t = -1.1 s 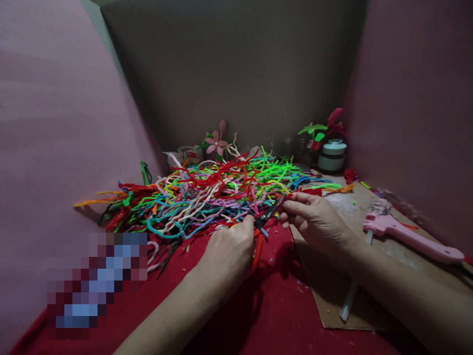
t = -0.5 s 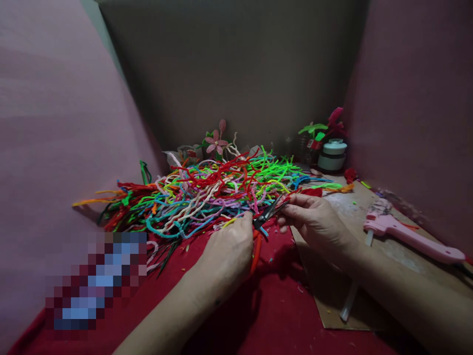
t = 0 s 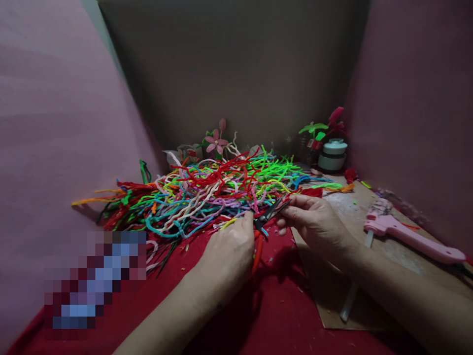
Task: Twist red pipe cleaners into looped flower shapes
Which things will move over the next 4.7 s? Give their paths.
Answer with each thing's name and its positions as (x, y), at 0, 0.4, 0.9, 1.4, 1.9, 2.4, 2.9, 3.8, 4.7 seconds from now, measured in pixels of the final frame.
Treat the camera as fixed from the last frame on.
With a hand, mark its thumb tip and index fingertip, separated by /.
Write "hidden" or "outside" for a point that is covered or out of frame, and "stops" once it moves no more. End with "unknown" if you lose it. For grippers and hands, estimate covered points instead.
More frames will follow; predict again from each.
red-handled pliers: (259, 224) (262, 225) (264, 226) (236, 205) (252, 216) (252, 215) (254, 215) (262, 226) (242, 220)
red pipe cleaner: (286, 200) (286, 201) (285, 201) (274, 239) (283, 197) (280, 204) (279, 205) (276, 239) (285, 271)
left hand: (241, 238)/(251, 220) (243, 241)/(253, 222) (253, 240)/(258, 233) (232, 216)/(235, 206) (244, 226)/(255, 207) (238, 223)/(248, 204) (238, 225)/(247, 207) (259, 243)/(261, 231) (246, 213)/(247, 212)
right hand: (280, 209)/(279, 210) (281, 209)/(281, 212) (280, 210)/(282, 214) (290, 207)/(291, 208) (283, 202)/(278, 205) (280, 209)/(275, 214) (280, 212)/(278, 219) (278, 217)/(276, 217) (284, 206)/(278, 209)

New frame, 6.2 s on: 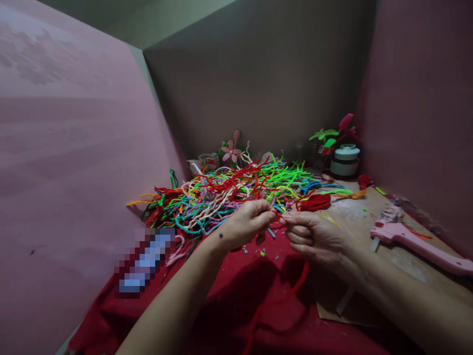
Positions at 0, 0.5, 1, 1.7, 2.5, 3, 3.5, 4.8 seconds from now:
red pipe cleaner: (297, 284) (297, 284) (313, 290) (310, 288) (316, 291) (312, 289) (297, 292) (290, 298)
left hand: (277, 216)/(273, 223) (275, 217)/(274, 221) (277, 212)/(277, 216) (276, 221)/(278, 220) (273, 225)/(277, 225) (274, 232)/(271, 237) (260, 214)/(264, 224) (273, 233)/(278, 237)
right hand: (284, 219)/(284, 224) (285, 219)/(286, 225) (284, 219)/(286, 225) (280, 220)/(286, 226) (280, 226)/(290, 230) (279, 231)/(287, 234) (279, 229)/(286, 235) (277, 233)/(282, 243)

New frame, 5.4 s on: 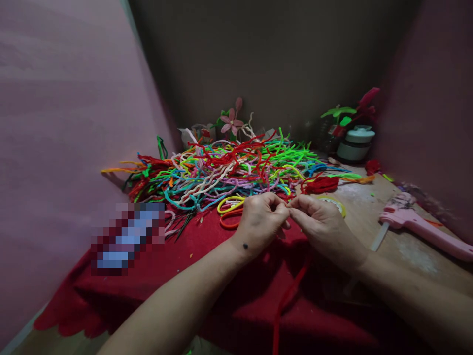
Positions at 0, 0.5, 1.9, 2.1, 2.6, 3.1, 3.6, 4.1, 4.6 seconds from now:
red pipe cleaner: (294, 285) (311, 281) (329, 282) (326, 282) (328, 281) (334, 279) (334, 280) (336, 279) (328, 277)
left hand: (285, 210)/(289, 214) (293, 202)/(291, 205) (288, 209)/(282, 211) (287, 209)/(282, 211) (275, 204)/(275, 206) (286, 205)/(288, 205) (278, 209)/(283, 213) (280, 210)/(284, 213) (264, 199)/(267, 204)
right hand: (290, 210)/(291, 222) (291, 201)/(297, 210) (288, 209)/(299, 214) (287, 211)/(294, 216) (288, 211)/(299, 214) (292, 208)/(300, 215) (289, 211)/(301, 218) (289, 212)/(301, 219) (290, 209)/(291, 213)

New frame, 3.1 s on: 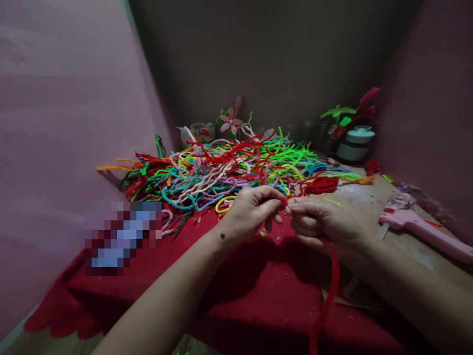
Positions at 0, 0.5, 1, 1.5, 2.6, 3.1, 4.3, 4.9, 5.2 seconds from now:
red-handled pliers: (225, 216) (225, 216) hidden hidden (265, 203) (266, 203) (263, 203) (264, 205) (266, 207)
red pipe cleaner: (334, 281) (334, 282) (336, 281) (328, 279) (312, 254) (314, 254) (317, 256) (314, 257) (311, 257)
left hand: (286, 204)/(288, 205) (278, 209)/(282, 212) (279, 210)/(283, 213) (263, 199)/(266, 203) (249, 213)/(250, 214) (249, 207)/(249, 214) (246, 209)/(246, 213) (245, 212)/(245, 215) (247, 215)/(249, 218)
right hand: (291, 208)/(300, 215) (288, 210)/(300, 217) (288, 211)/(301, 219) (289, 209)/(290, 213) (299, 193)/(302, 197) (299, 192)/(306, 201) (299, 196)/(298, 201) (298, 194)/(300, 197) (299, 194)/(299, 197)

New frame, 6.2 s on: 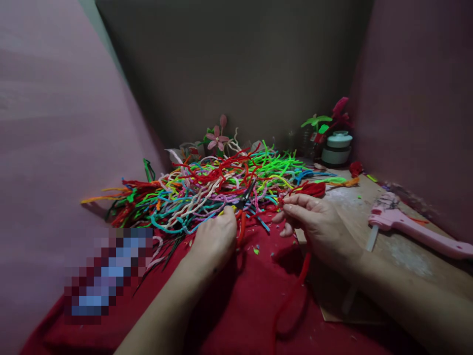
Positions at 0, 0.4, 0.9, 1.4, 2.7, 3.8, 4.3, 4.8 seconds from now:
red-handled pliers: (242, 206) (239, 220) (224, 239) stops
red pipe cleaner: (302, 276) (305, 279) (274, 230) (274, 216) (284, 199) (269, 193) (275, 189) (265, 185)
left hand: (228, 225)/(229, 222) (233, 221)/(228, 218) (294, 239)/(308, 242) (240, 189)/(248, 188) (281, 190)/(280, 196) (271, 182)/(266, 185) (273, 187)/(272, 190) (277, 194)/(267, 206)
right hand: (284, 206)/(285, 206) (287, 199)/(291, 204) (296, 190)/(308, 198) (307, 179)/(312, 181) (297, 185)/(283, 186) (284, 199)/(279, 206) (283, 204)/(285, 207) (280, 212)/(276, 220)

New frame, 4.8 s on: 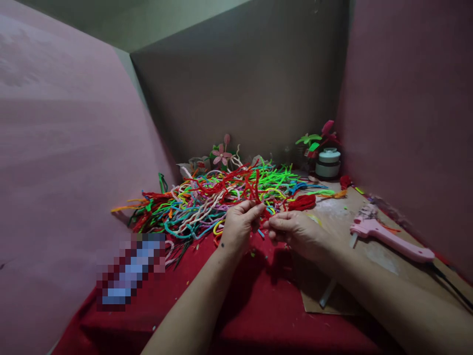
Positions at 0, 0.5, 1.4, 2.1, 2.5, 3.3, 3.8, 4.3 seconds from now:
red pipe cleaner: (258, 199) (257, 199) (264, 203) (267, 205) (270, 205) (273, 203) (262, 216) (268, 215)
left hand: (266, 206)/(260, 215) (267, 209)/(263, 214) (273, 212)/(263, 218) (271, 213)/(265, 218) (271, 212)/(268, 215) (270, 217)/(270, 220) (268, 226)/(259, 231) (268, 221)/(270, 222)
right hand: (269, 221)/(267, 228) (265, 225)/(266, 231) (271, 220)/(269, 223) (270, 223)/(272, 230) (273, 220)/(276, 225) (276, 226)/(278, 229) (274, 229)/(271, 238) (273, 220)/(273, 226)

